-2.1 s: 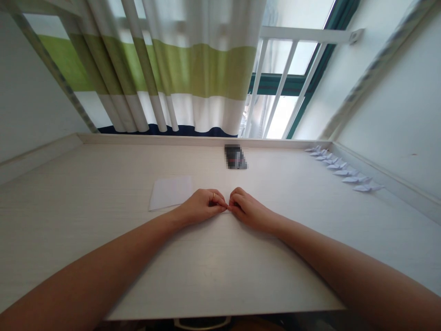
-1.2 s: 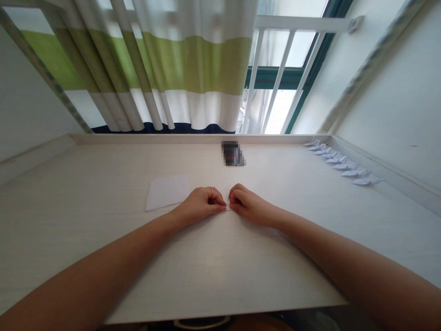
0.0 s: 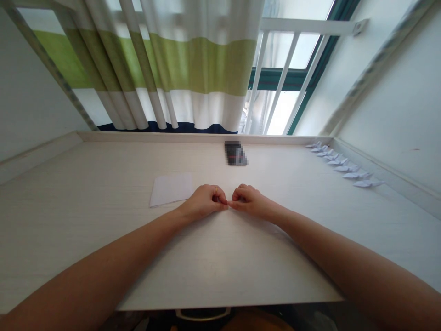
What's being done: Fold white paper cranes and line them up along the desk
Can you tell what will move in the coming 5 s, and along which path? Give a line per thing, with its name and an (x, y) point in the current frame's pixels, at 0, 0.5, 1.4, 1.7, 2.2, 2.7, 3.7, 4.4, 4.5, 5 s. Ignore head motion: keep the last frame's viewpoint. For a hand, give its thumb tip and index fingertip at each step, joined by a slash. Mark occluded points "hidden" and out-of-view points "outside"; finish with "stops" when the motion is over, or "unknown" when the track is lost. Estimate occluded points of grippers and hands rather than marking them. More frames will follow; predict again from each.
folded white paper crane: (229, 203) (229, 205) (233, 203) (233, 204) (230, 206) (233, 202) (227, 194) stops
left hand: (228, 206)/(226, 206) (228, 207)/(226, 208) (229, 205)/(231, 209) (229, 206)/(230, 210) (228, 210)/(233, 201) (235, 206)/(233, 200) (233, 195)/(228, 193) (234, 195)/(230, 197) (234, 194)/(231, 195) (234, 195)/(233, 193)
right hand: (231, 203)/(235, 205) (233, 206)/(233, 205) (234, 204)/(231, 202) (236, 204)/(231, 202) (237, 210)/(237, 207) (236, 203)/(236, 197) (231, 198)/(233, 202) (233, 198)/(235, 203) stops

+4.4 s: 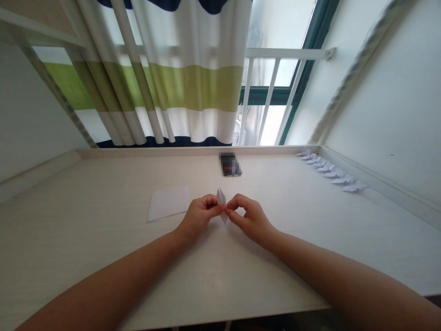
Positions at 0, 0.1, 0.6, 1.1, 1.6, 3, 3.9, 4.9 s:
left hand: (228, 205)/(225, 208) (227, 205)/(225, 206) (227, 205)/(227, 204) (225, 203)/(220, 198) (226, 204)/(225, 201) (228, 206)/(226, 204) (225, 203)/(222, 198) (229, 206)/(226, 200)
right hand: (228, 209)/(229, 214) (228, 208)/(229, 214) (229, 209)/(231, 215) (232, 205)/(232, 208) (230, 205)/(230, 203) (230, 205)/(228, 207) (223, 208)/(224, 205) (230, 203)/(229, 203)

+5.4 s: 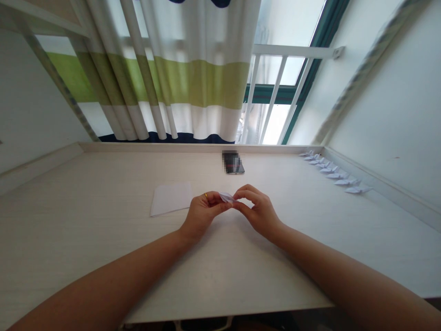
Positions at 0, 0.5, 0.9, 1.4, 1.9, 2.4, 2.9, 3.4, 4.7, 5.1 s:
left hand: (233, 204)/(231, 201) (234, 202)/(231, 197) (233, 201)/(233, 196) (232, 201)/(232, 197) (231, 200)/(226, 199) (229, 200)/(226, 199) (230, 201)/(226, 201) (230, 200)/(222, 200) (230, 200)/(213, 193) (231, 202)/(219, 192)

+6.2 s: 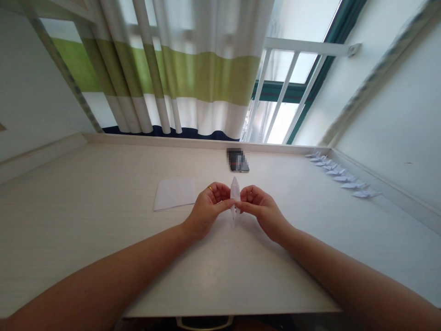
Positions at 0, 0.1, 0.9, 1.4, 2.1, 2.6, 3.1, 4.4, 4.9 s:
folded white paper crane: (235, 197) (236, 196) (236, 198) (237, 201) (239, 202) (236, 203) (238, 204) (241, 206) (236, 207)
left hand: (236, 200)/(229, 192) (238, 201)/(229, 194) (238, 201)/(233, 192) (237, 205)/(235, 202) (238, 204)/(236, 201) (237, 203)/(235, 197) (239, 205)/(228, 192) (237, 201)/(235, 196) (237, 200)/(226, 189)
right hand: (237, 202)/(242, 198) (238, 202)/(243, 194) (241, 201)/(243, 193) (242, 203)/(241, 204) (245, 203)/(243, 204) (238, 204)/(241, 200) (240, 206)/(250, 194) (250, 207)/(239, 210) (245, 213)/(233, 209)

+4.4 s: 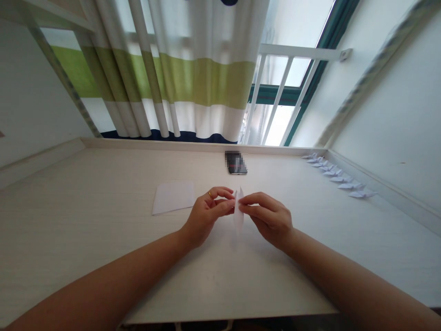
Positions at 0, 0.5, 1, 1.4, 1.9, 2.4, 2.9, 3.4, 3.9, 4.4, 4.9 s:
folded white paper crane: (238, 209) (234, 210) (235, 199) (235, 198) (232, 200) (232, 201) (230, 202) (234, 198) stops
left hand: (234, 203)/(233, 198) (235, 203)/(224, 192) (236, 204)/(225, 198) (236, 206)/(227, 198) (236, 204)/(233, 200) (236, 205)/(236, 205) (235, 202)/(235, 206) (235, 202)/(237, 195) (237, 207)/(236, 195) (238, 208)/(238, 200) (237, 206)/(233, 199)
right hand: (247, 209)/(237, 212) (243, 215)/(231, 212) (240, 208)/(241, 208) (237, 205)/(244, 204) (232, 207)/(234, 211) (232, 211)/(233, 217) (235, 209)/(235, 221) (237, 203)/(237, 206) (237, 202)/(241, 201) (239, 204)/(243, 206) (239, 209)/(239, 209)

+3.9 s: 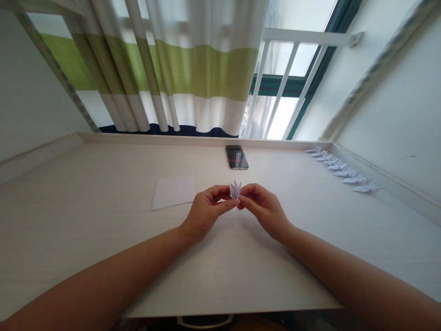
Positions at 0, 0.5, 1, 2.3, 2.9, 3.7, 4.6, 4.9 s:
left hand: (238, 202)/(237, 190) (240, 204)/(239, 195) (238, 202)/(235, 194) (235, 199)/(232, 198) (234, 197)/(225, 189) (237, 202)/(228, 194) (241, 207)/(236, 207) (241, 206)/(238, 207)
right hand: (239, 197)/(243, 196) (241, 199)/(244, 202) (241, 204)/(240, 204) (240, 199)/(237, 200) (238, 202)/(237, 202) (240, 204)/(243, 208) (233, 213)/(242, 215) (234, 213)/(240, 215)

